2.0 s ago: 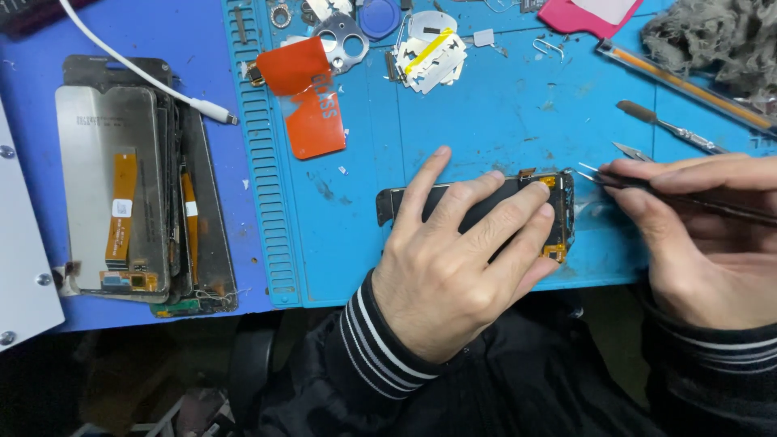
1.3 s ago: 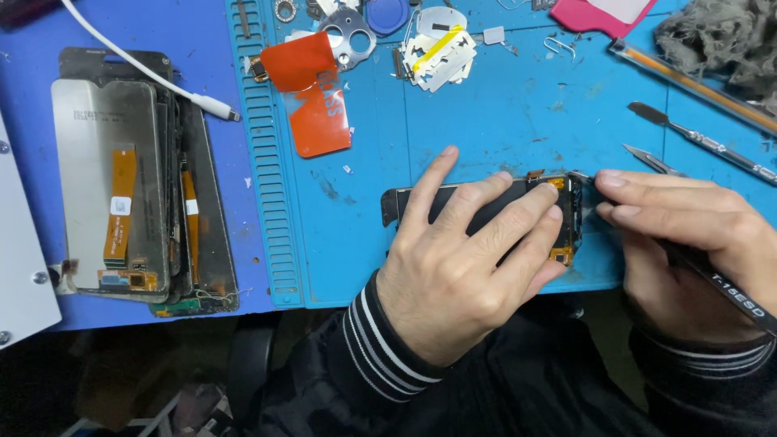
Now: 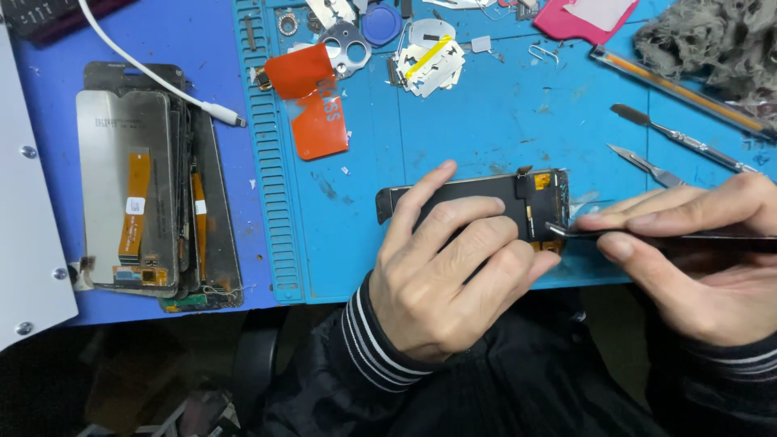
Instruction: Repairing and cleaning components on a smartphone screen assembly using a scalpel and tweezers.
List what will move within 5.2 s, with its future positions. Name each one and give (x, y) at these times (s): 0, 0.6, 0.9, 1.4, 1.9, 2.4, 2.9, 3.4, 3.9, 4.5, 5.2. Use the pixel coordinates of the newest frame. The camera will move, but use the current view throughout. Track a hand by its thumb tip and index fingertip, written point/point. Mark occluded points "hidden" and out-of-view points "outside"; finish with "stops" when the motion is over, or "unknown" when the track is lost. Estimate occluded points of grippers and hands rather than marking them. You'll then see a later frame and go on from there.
black curved tweezers: (680, 240) (726, 273) (707, 233) (707, 186) (682, 165) (666, 168) (664, 173) (676, 169) (667, 184) (661, 194) (666, 194)
left hand: (560, 253)/(523, 257) (542, 294)/(523, 296) (450, 369)/(446, 355) (323, 323)/(328, 301) (558, 297)/(560, 238) (549, 259)/(543, 200) (552, 258)/(545, 202) (557, 271)/(541, 205) (555, 269)/(539, 209) stops
right hand: (601, 239)/(646, 230) (690, 283)/(693, 258) (688, 238)/(687, 211) (645, 173)/(677, 169) (612, 155)/(680, 146) (605, 160)/(659, 148) (607, 160)/(654, 152) (631, 157)/(681, 155) (591, 167)/(644, 169) (581, 166)/(630, 180) (603, 166)/(633, 174)

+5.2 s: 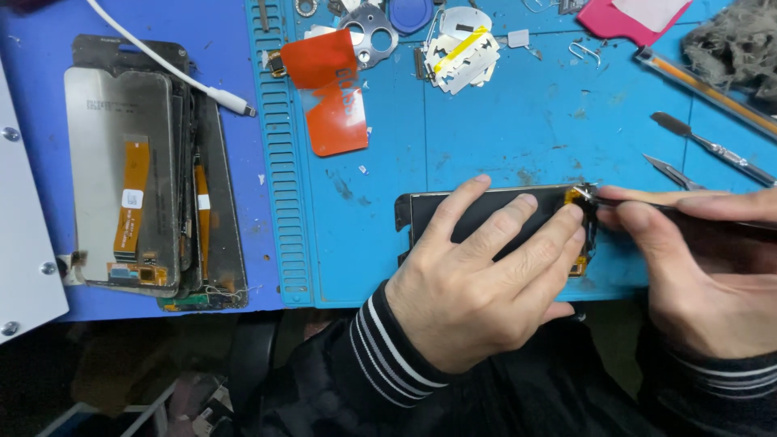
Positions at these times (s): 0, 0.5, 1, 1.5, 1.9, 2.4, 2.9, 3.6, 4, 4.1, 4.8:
black curved tweezers: (704, 225) (713, 216) (709, 288) (719, 291) (720, 321) (742, 241) (707, 186) (691, 213) (692, 212) (692, 214) (688, 176)
left hand: (580, 295)/(579, 234) (593, 319)/(580, 240) (559, 300)/(562, 302) (579, 325)/(572, 323) (579, 357)/(563, 345) (444, 421)/(431, 409) (501, 384)/(515, 371) (566, 252)/(566, 217) (570, 259)/(565, 221) (568, 259)/(564, 222) (563, 242)/(556, 228)
right hand: (637, 191)/(669, 202) (670, 200)/(712, 197) (619, 309)/(643, 280) (631, 318)/(650, 290) (637, 352)/(657, 318) (726, 244)/(742, 219) (640, 173)/(716, 157) (623, 195)/(676, 198) (623, 192)/(679, 195) (620, 193)/(675, 199) (649, 165)/(682, 155)

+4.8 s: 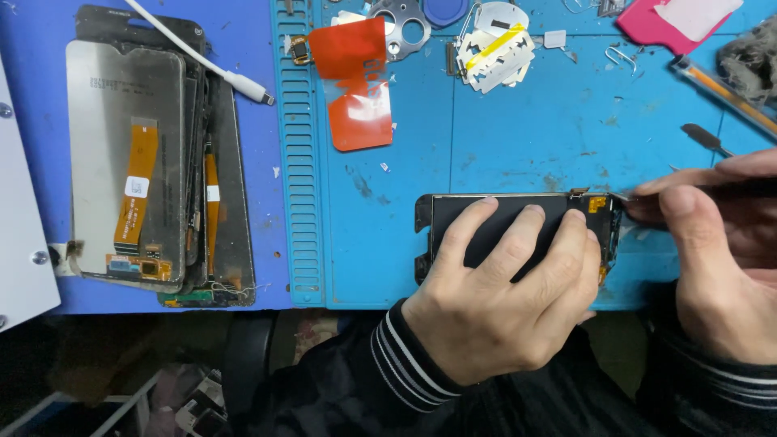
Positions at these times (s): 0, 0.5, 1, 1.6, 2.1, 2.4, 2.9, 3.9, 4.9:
black curved tweezers: (722, 192) (723, 188) (710, 152) (735, 205) outside (759, 244) (704, 273) (702, 261) (710, 250)
left hand: (597, 258)/(588, 242) (597, 257)/(587, 241) (594, 265)/(586, 243) (594, 269)/(586, 242) (617, 283)/(615, 277) (602, 271)/(608, 255) (597, 262)/(603, 227) stops
right hand: (680, 178)/(717, 169) (658, 181)/(695, 170) (637, 166)/(670, 133) (743, 197)/(699, 189) (720, 200)/outside (677, 215)/(729, 225) (637, 222)/(670, 241) (639, 223)/(677, 243) (648, 205)/(683, 230)

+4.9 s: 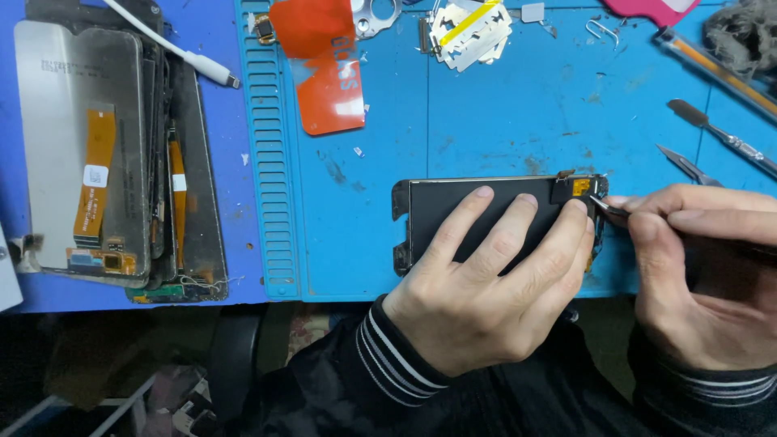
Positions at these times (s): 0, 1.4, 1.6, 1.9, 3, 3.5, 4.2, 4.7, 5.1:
black curved tweezers: (704, 244) (705, 243) (706, 236) (706, 236) (698, 237) (699, 239) (696, 225) (696, 222) (705, 241)
right hand: (639, 199)/(675, 224) (634, 206)/(674, 223) (639, 198)/(670, 216) (635, 203)/(674, 223) (631, 196)/(644, 219) (629, 196)/(638, 214) (638, 201)/(679, 221) (634, 194)/(656, 223) (636, 196)/(648, 219)

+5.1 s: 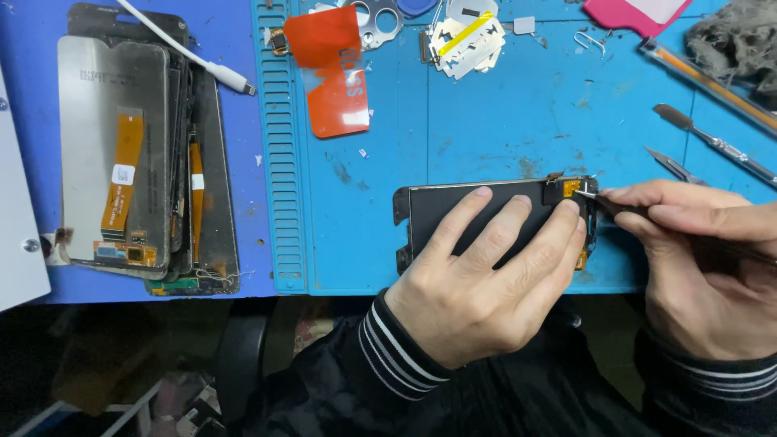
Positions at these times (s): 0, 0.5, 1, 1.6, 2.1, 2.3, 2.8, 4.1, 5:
black curved tweezers: (692, 235) (725, 192) (718, 146) (738, 157) (751, 163) (735, 171) (695, 171) (699, 168) (692, 177)
black phone screen assembly: (495, 227) (498, 219) (492, 213) (497, 227) (493, 225) (486, 223) (477, 225) stops
left hand: (574, 248)/(578, 229) (591, 242)/(597, 223) (587, 222)/(594, 216) (595, 244)/(603, 231) (584, 252)/(594, 226) (575, 239)/(576, 223) (562, 235)/(557, 221) (560, 236)/(548, 228) (557, 239)/(552, 226)
right hand: (626, 193)/(637, 215) (631, 195)/(667, 175) (643, 167)/(659, 150) (659, 175)/(660, 163) (640, 188)/(695, 159) (640, 163)/(714, 156) (632, 161)/(679, 161) (666, 154)/(688, 155) (620, 163)/(662, 176)

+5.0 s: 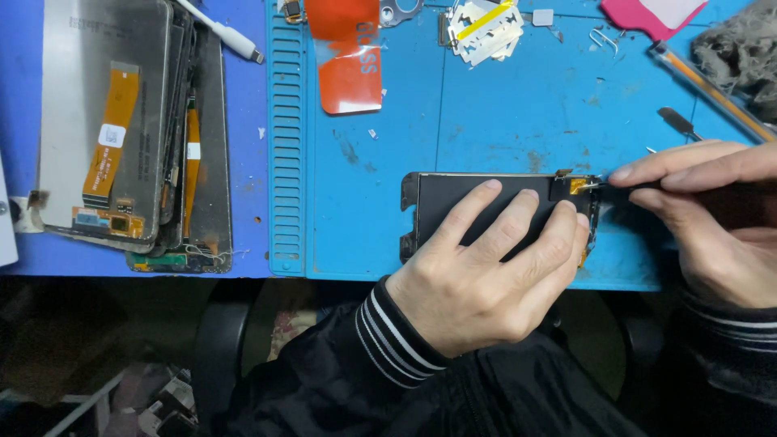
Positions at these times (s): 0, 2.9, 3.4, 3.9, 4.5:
black curved tweezers: (704, 187) outside outside outside outside
black phone screen assembly: (500, 221) (503, 170) (503, 170) (503, 170) (488, 160)
right hand: (634, 172)/(676, 185) (701, 111)/(729, 99) (723, 113)/(750, 101) (725, 121)/(749, 110) (719, 128)/(747, 116)

